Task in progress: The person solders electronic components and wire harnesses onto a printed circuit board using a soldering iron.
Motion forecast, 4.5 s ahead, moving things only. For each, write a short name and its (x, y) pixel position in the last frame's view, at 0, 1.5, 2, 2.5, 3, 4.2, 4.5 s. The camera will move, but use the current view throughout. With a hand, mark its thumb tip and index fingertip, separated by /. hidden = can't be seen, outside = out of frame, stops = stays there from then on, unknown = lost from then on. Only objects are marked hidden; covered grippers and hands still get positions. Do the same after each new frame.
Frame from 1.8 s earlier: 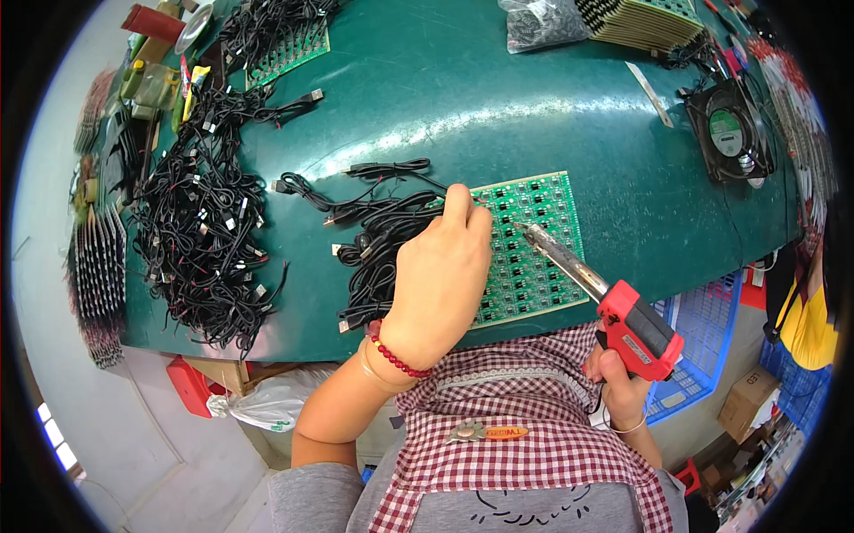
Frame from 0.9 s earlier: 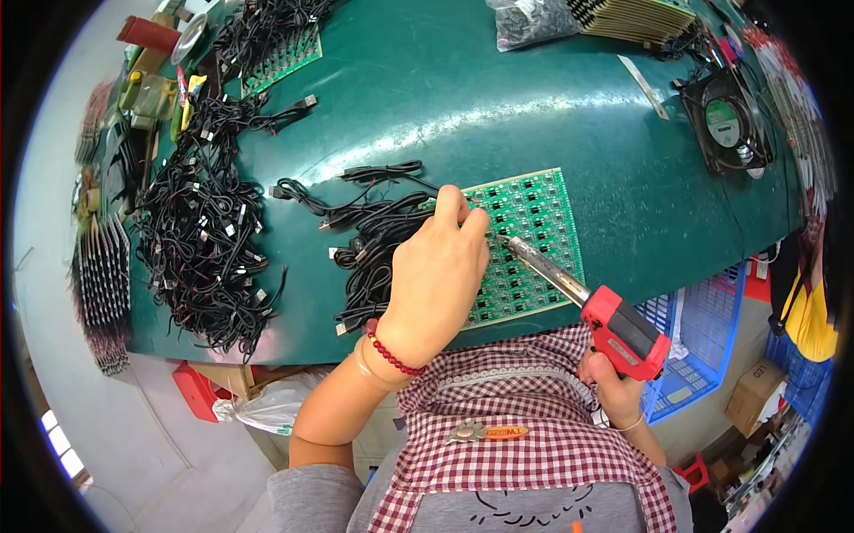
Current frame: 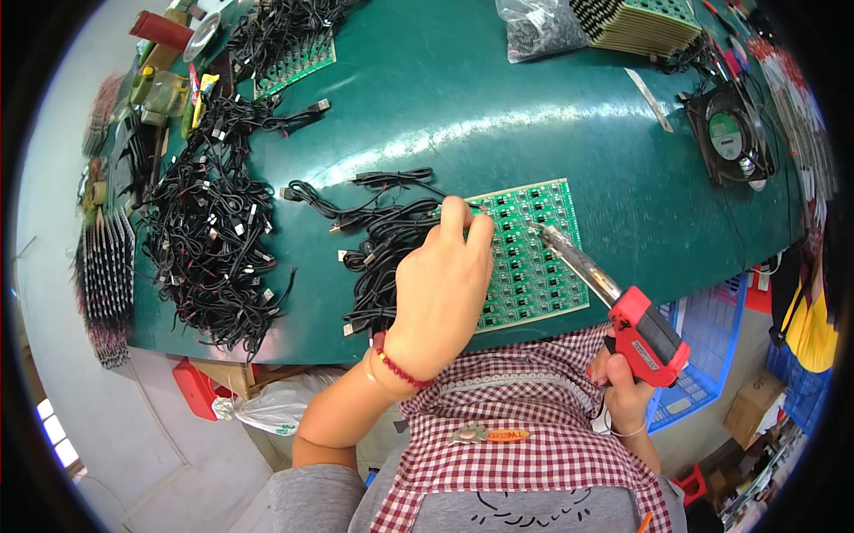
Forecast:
red soldering gun: (640, 329) (641, 273) (592, 269) (682, 294) (619, 334) (622, 334) (639, 333)
coiled black USB cable: (296, 117) (441, 389) (500, 339) (390, 254) stops
left hand: (477, 253)/(475, 241) (491, 280)/(491, 275) (522, 324)/(513, 323) (485, 258)/(479, 258) (482, 256)/(475, 252) unknown
right hand: (609, 359)/(612, 330) (573, 318)/(590, 277) (541, 329)/(549, 317) (635, 327)/(644, 283) (589, 367)/(594, 344) (591, 369)/(597, 345) (607, 367)/(609, 349)

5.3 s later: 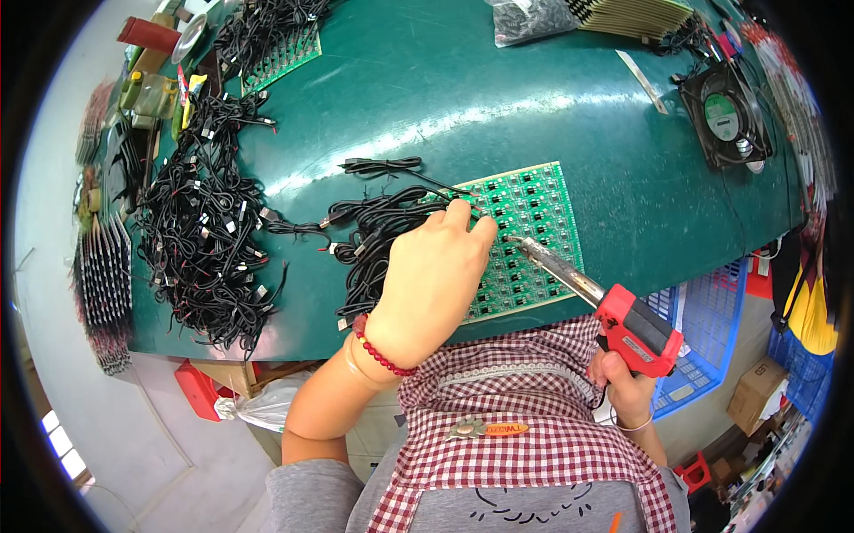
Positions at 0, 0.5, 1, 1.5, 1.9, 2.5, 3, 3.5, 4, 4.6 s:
red soldering gun: (632, 325) (616, 332) (617, 337) (790, 337) (788, 255) (790, 307) (676, 270) (614, 265) (606, 250) (607, 253)
coiled black USB cable: (288, 227) (288, 227) (288, 227) (288, 227) (288, 227) (306, 236) (492, 300) (525, 311) (478, 400) (504, 332)
left hand: (475, 243)/(468, 241) (476, 243)/(472, 236) (476, 245)/(470, 238) (462, 270)/(469, 247) (444, 318)/(427, 305) (302, 228)/(300, 213) (480, 303)/(481, 313) (513, 319)/(505, 321) (524, 330)/(518, 337) (520, 323)/(510, 317)
right hand: (605, 357)/(606, 331) (590, 361)/(589, 355) (591, 367)/(593, 344) (775, 320)/(774, 292) (773, 242)/(771, 234) (780, 307)/(779, 280) (612, 304)/(638, 252) (555, 306)/(564, 287) (551, 321)/(556, 271) (546, 314)/(548, 297)

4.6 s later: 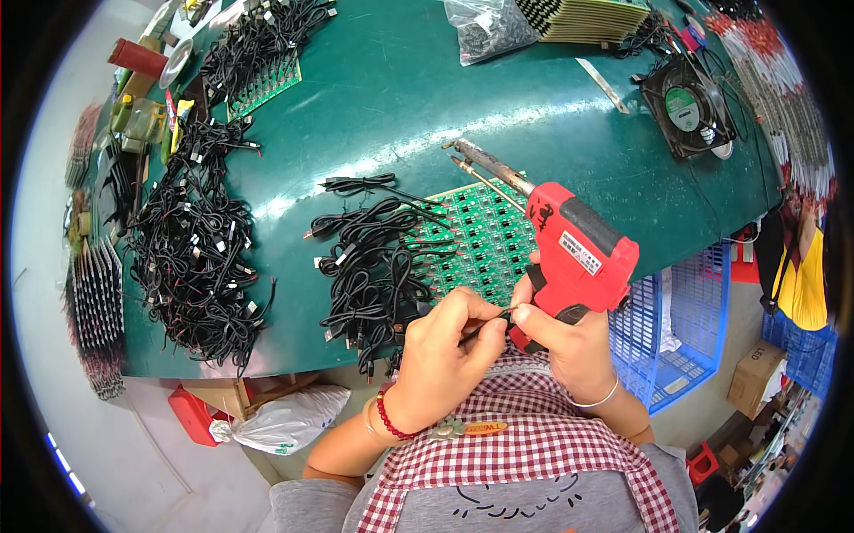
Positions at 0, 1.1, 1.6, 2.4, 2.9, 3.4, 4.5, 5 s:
red soldering gun: (574, 247) (598, 327) (591, 330) (607, 333) (595, 338) (607, 338) (613, 244) (611, 241)
coiled black USB cable: (480, 328) (365, 285) (364, 286) (363, 288) (366, 288) (366, 289) hidden hidden
left hand: (497, 321)/(487, 315) (448, 264)/(447, 261) (450, 264)/(447, 257) (451, 263)/(449, 256) (451, 266)/(452, 256) (453, 267)/(454, 258) (403, 303)/(411, 286) (253, 123)/(225, 123)
right hand: (520, 309)/(521, 293) (569, 364)/(571, 344) (565, 362)/(568, 347) (577, 368)/(578, 349) (566, 374)/(568, 355) (576, 372)/(576, 359) (602, 272)/(581, 247) (591, 266)/(580, 241)

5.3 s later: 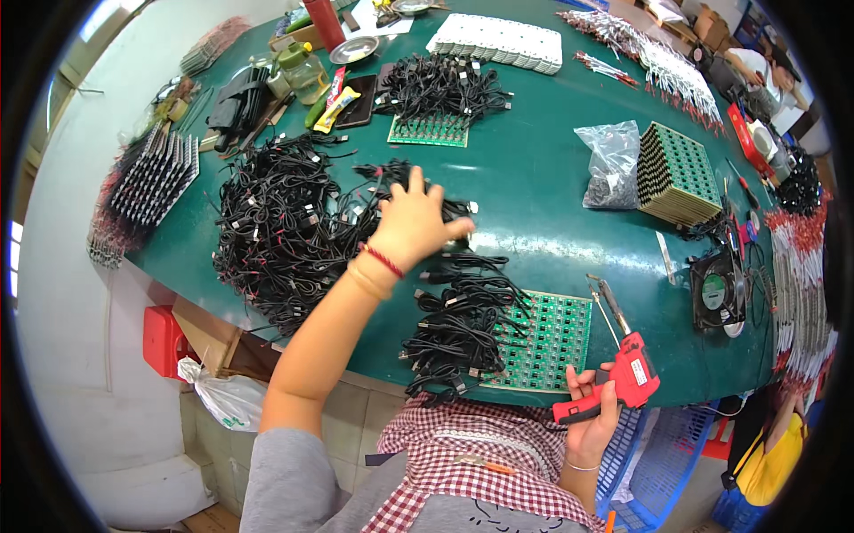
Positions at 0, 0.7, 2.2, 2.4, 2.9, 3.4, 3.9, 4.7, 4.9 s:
red soldering gun: (630, 369) (632, 372) (609, 378) (600, 379) (602, 373) (586, 374) (616, 407) (586, 446) (586, 445)
bunch of black USB cables: (407, 197) (466, 208) stops
coiled black USB cable: hidden (430, 227) (486, 452) (485, 453) (510, 408) (511, 408) (434, 361) stops
left hand: (460, 223)/(430, 192) (448, 165)/(461, 185) (526, 400)/(517, 403) (524, 402)/(517, 402) (521, 407)/(520, 400) (525, 403)/(524, 401) (515, 356)/(513, 355) (510, 351)/(512, 347) (510, 351)/(512, 348)
right hand: (614, 381)/(607, 364) (612, 384)/(608, 367) (559, 400)/(570, 383) (550, 402)/(557, 391) (550, 403)/(556, 390) (538, 408)/(544, 397) (580, 424)/(587, 409) (550, 468)/(554, 456) (554, 460)/(555, 462)

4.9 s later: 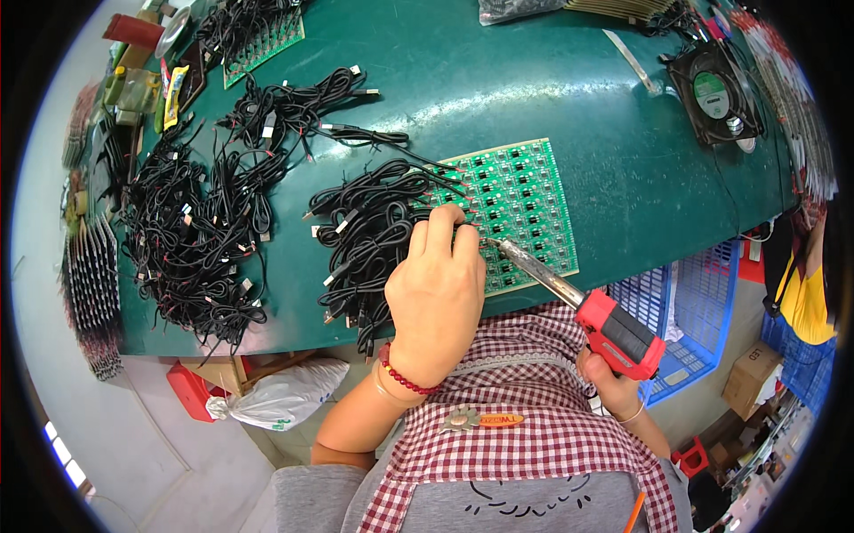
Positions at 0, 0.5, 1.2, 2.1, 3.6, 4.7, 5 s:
red soldering gun: (614, 329) (624, 332) (617, 337) (635, 331) (690, 270) (658, 262) (664, 266)
bunch of black USB cables: (287, 107) (287, 107) (287, 107) (287, 107) (288, 101) (275, 122) (275, 122)
coiled black USB cable: hidden hidden hidden hidden hidden (308, 210) (321, 195)
right hand: (579, 361)/(583, 357) (587, 368)/(586, 359) (580, 375)/(581, 363) (600, 361)/(595, 341) (658, 297)/(651, 264) (612, 299)/(615, 253) (614, 302)/(618, 256)

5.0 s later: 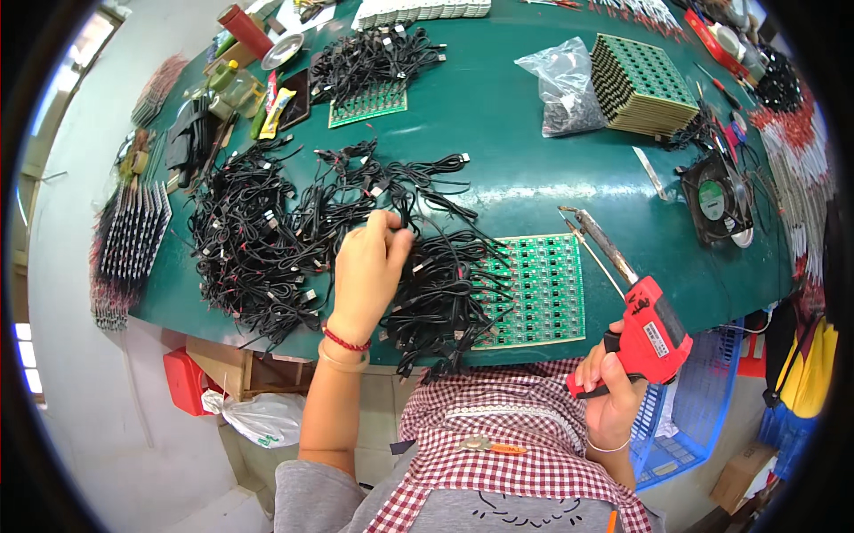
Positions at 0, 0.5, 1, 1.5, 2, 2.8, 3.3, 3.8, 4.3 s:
red soldering gun: (650, 329) (656, 322) (647, 323) (599, 324) (568, 319) (567, 313) (564, 322) (590, 314) (608, 304)
coiled black USB cable: (400, 240) (329, 197) (368, 199) (515, 384) (528, 361) (486, 351) (525, 367) (544, 352) (524, 351)
left hand: (398, 228)/(389, 222) (323, 164)/(323, 170) (376, 212)/(378, 222) (534, 358)/(533, 369) (522, 370)/(519, 364) (488, 367)/(481, 350) (520, 383)/(516, 359) (533, 357)/(528, 350) (518, 353)/(513, 348)
right hand: (609, 354)/(616, 322) (617, 347)/(623, 316) (609, 350)/(617, 321) (547, 360)/(554, 351) (534, 365)/(558, 326) (544, 350)/(565, 318) (540, 355)/(565, 322) (550, 356)/(573, 327) (558, 344)/(565, 327)

